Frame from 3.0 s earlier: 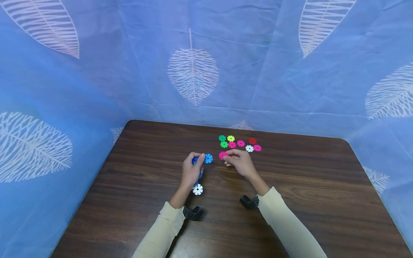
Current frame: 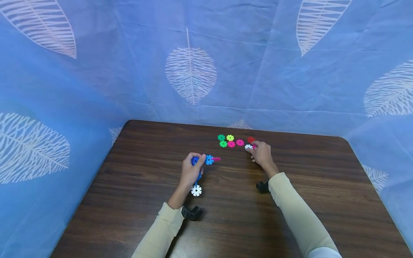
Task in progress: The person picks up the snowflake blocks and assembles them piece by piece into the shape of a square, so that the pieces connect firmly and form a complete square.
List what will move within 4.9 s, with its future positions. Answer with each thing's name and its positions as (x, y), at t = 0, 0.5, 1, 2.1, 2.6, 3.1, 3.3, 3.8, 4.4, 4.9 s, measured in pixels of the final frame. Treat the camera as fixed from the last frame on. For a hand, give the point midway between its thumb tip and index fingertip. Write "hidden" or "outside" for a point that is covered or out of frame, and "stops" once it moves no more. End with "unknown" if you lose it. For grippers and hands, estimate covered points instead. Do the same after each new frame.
blue and white snowflake block assembly: (197, 166) (198, 166) (200, 165) (202, 166) (203, 167) (203, 167) (203, 169) (207, 180) stops
pink snowflake block: (216, 159) (217, 159) (218, 158) (222, 159) (222, 160) (222, 160) (222, 159) (211, 160) (204, 160) (203, 161)
white snowflake block: (248, 147) (248, 147) (247, 153) (231, 160) (229, 161) (229, 159) (228, 158) (214, 154) (204, 153) (203, 154)
left hand: (208, 156) (209, 156) (210, 156) (213, 157) (214, 158) (215, 160) (215, 162) (215, 163) (211, 160) (210, 159)
right hand: (253, 146) (253, 147) (253, 150) (236, 158) (235, 158) (233, 156) (237, 154) (256, 158) (266, 148) (262, 148)

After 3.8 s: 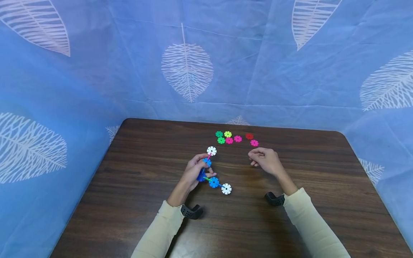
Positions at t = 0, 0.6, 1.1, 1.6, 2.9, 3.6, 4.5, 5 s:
pink snowflake block: (209, 157) (202, 157) (201, 158) (201, 159) hidden hidden hidden hidden
white snowflake block: (212, 150) (202, 150) (201, 151) (201, 151) (205, 152) (208, 154) (199, 155) (198, 154)
pink snowflake block: (254, 143) (255, 142) (255, 142) (255, 145) (215, 153) (216, 154) (208, 155) (206, 154)
left hand: (213, 160) (209, 157) (208, 156) (206, 153) (211, 154) (214, 155) (208, 150) (207, 150)
right hand: (254, 153) (264, 144) (260, 143) (261, 145) (220, 155) (218, 155) (245, 145) (243, 137)

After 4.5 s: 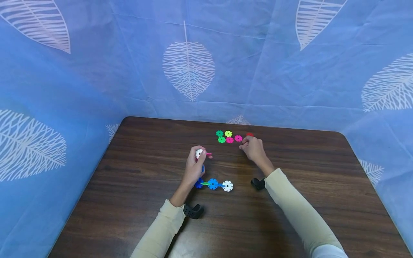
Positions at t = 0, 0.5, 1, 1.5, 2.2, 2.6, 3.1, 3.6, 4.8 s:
pink snowflake block: (238, 138) (238, 138) (240, 139) (237, 146) (223, 154) (221, 155) (221, 156) (215, 153) (211, 154)
left hand: (209, 150) (208, 150) (209, 150) (214, 151) (215, 151) (215, 151) (218, 152) (212, 151) (208, 152)
right hand: (245, 145) (244, 137) (246, 140) (243, 144) (229, 154) (227, 155) (226, 156) (238, 148) (235, 140)

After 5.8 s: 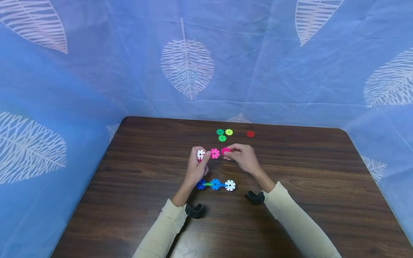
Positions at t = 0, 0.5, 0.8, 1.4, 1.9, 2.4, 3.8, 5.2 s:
red snowflake block: (250, 134) (250, 134) (250, 134) (250, 134) (250, 134) (250, 134) (250, 133) (236, 147)
right hand: (229, 151) (227, 155) (227, 156) (229, 157) (240, 150) (257, 137) (256, 134) (241, 147)

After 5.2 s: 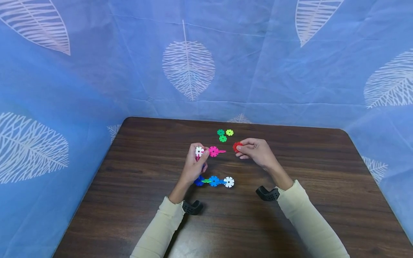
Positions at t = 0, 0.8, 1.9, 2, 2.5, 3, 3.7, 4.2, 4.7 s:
blue and white snowflake block assembly: (203, 178) (204, 180) (206, 177) (206, 176) (207, 174) (213, 173) (230, 175) stops
pink snowflake block: (197, 158) (198, 159) (198, 158) (197, 157) (195, 156) (201, 164) (210, 175) stops
white snowflake block: (200, 151) (201, 152) (199, 151) (198, 150) (195, 150) (193, 154) (203, 174) (204, 177) (202, 178)
pink snowflake block: (207, 151) (208, 152) (207, 150) (205, 149) (202, 148) (199, 149) (205, 166) (204, 170) (203, 170)
pink snowflake block: (214, 151) (214, 153) (213, 149) (212, 148) (209, 146) (205, 145) (206, 159) (204, 162) (202, 163)
pink snowflake block: (221, 151) (223, 153) (221, 149) (220, 147) (216, 144) (210, 141) (207, 151) (205, 155) hidden
red snowflake block: (237, 147) (231, 153) (228, 148) (228, 147) (223, 142) (216, 137) (208, 144) (202, 148) (201, 148)
right hand: (242, 147) (235, 154) (235, 156) (234, 162) (228, 170) (233, 160) (239, 153) stops

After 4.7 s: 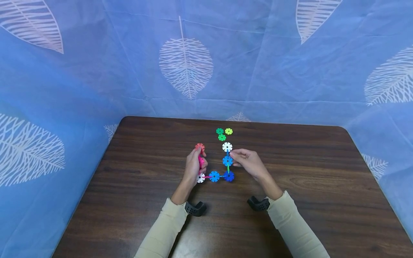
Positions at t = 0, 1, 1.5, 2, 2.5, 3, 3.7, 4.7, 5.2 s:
blue and white snowflake block assembly: (226, 174) (226, 179) (225, 180) (224, 182) (226, 183) (225, 184) (225, 186) (222, 184) (218, 182)
pink snowflake block: (207, 177) (206, 179) (206, 180) (205, 180) (206, 180) (206, 181) (206, 182) (203, 181) (199, 180)
white snowflake block: (201, 178) (199, 179) (199, 179) (198, 178) (200, 177) (199, 179) (199, 180) (196, 180) (192, 179)
yellow snowflake block: (228, 131) (228, 131) (229, 130) (233, 134) (224, 136) (214, 148) (211, 151) (206, 151) (201, 150)
right hand: (236, 153) (235, 130) (235, 131) (238, 132) (230, 137) (219, 150) (216, 153) (229, 136) (230, 137)

